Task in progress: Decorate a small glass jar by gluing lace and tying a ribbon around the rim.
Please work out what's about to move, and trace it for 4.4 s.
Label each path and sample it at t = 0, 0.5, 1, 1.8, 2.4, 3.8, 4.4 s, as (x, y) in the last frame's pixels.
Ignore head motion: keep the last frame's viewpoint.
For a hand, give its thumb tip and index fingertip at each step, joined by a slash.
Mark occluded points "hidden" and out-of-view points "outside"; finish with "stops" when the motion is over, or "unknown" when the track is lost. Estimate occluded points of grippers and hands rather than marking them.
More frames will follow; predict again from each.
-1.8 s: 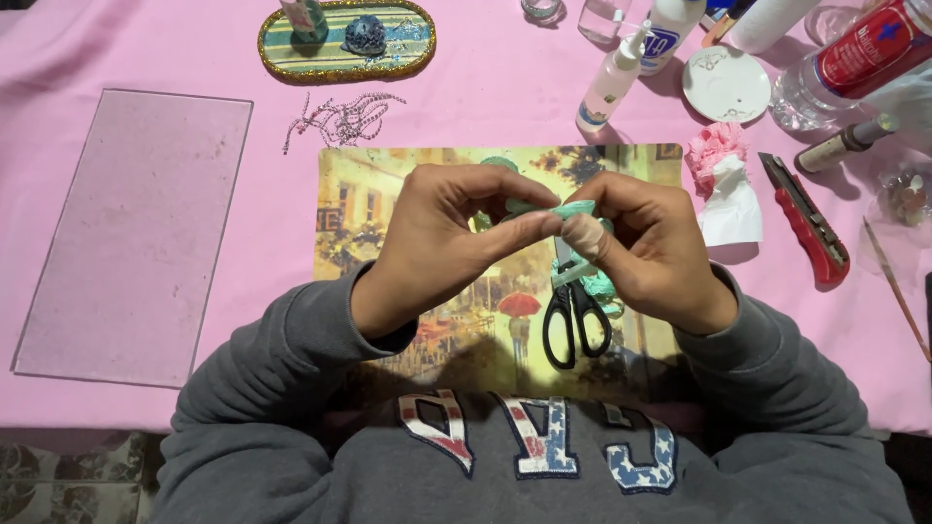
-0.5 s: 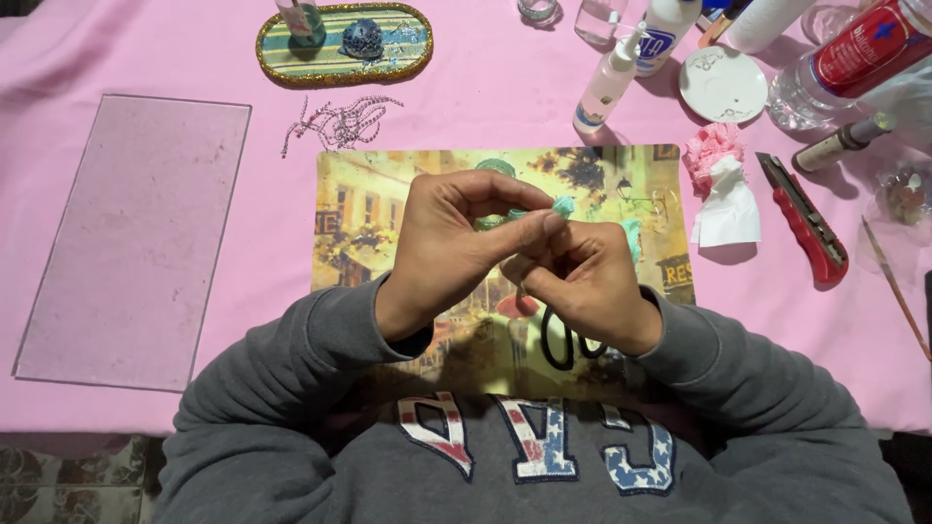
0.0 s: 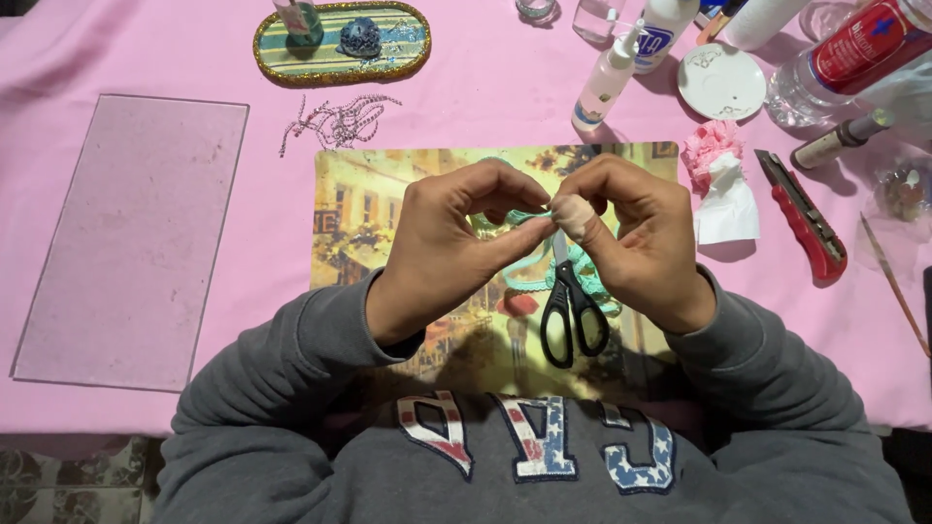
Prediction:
mint green lace ribbon: (542, 215) (547, 212) (558, 206) (556, 206) (555, 211) (552, 217) (568, 206)
left hand: (557, 222)/(547, 211) (561, 230)/(542, 191) (536, 193)/(526, 213) (561, 213)/(560, 207) (560, 224)/(553, 206) (554, 214)/(521, 190) (567, 233)/(550, 210)
right hand: (561, 201)/(559, 207) (566, 201)/(564, 206) (590, 192)/(592, 201) (593, 197)/(591, 162) (579, 201)/(577, 196) (564, 220)/(552, 219) (579, 205)/(581, 207)

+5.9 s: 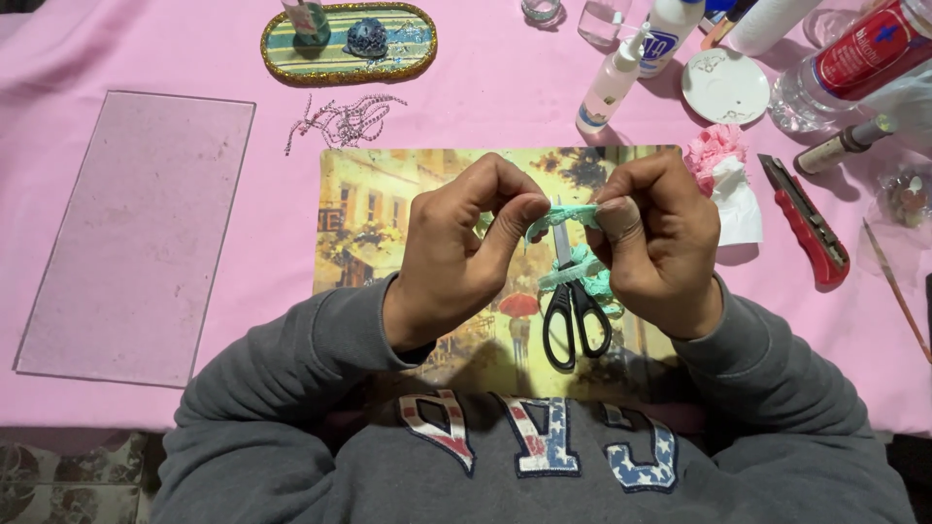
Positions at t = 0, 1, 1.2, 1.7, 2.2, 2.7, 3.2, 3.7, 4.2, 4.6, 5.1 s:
mint green lace ribbon: (566, 214) (562, 209) (555, 212) (562, 216) (571, 218) (565, 202) (563, 195) (542, 204) (542, 217) (544, 225) (560, 221)
left hand: (542, 198)/(535, 215) (545, 215)/(545, 209) (539, 211)/(538, 204) (556, 226)/(544, 205) (558, 219)/(557, 218) (551, 208)/(536, 206) (553, 213)/(551, 202) (540, 212)/(530, 230) (536, 222)/(533, 236) (542, 232)/(536, 237) (556, 229)/(550, 212)
right hand: (606, 195)/(611, 206) (568, 218)/(569, 215) (561, 230)/(580, 249) (578, 230)/(562, 194) (563, 225)/(561, 218) (543, 240)/(561, 240) (536, 237)/(554, 245) (525, 258)/(557, 271) (526, 275)/(562, 283) (577, 215)/(564, 194) (580, 202)/(578, 218)

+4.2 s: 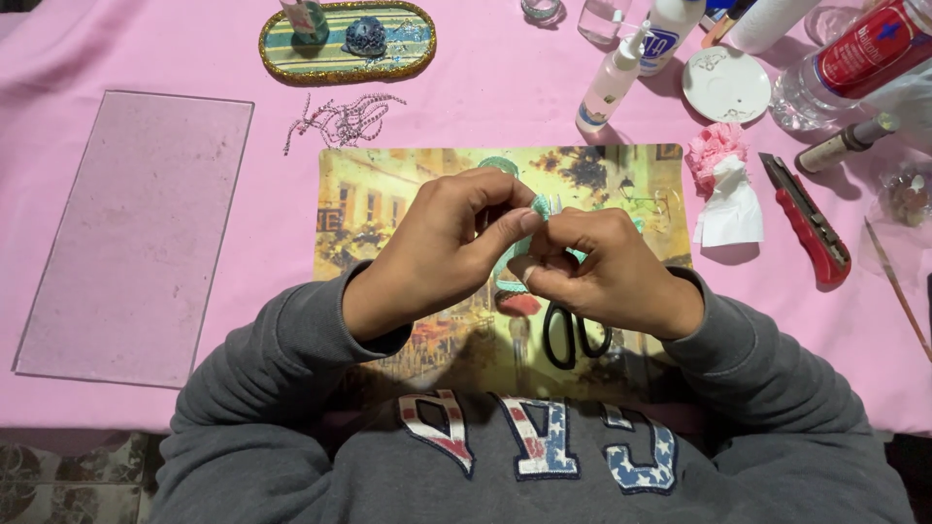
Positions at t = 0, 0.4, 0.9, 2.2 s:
left hand: (534, 215)/(531, 230) (540, 225)/(534, 230) (553, 222)/(548, 205) (541, 200)/(518, 222)
right hand: (524, 269)/(561, 277) (575, 208)/(562, 187) (578, 195)/(577, 211) (583, 201)/(587, 225)

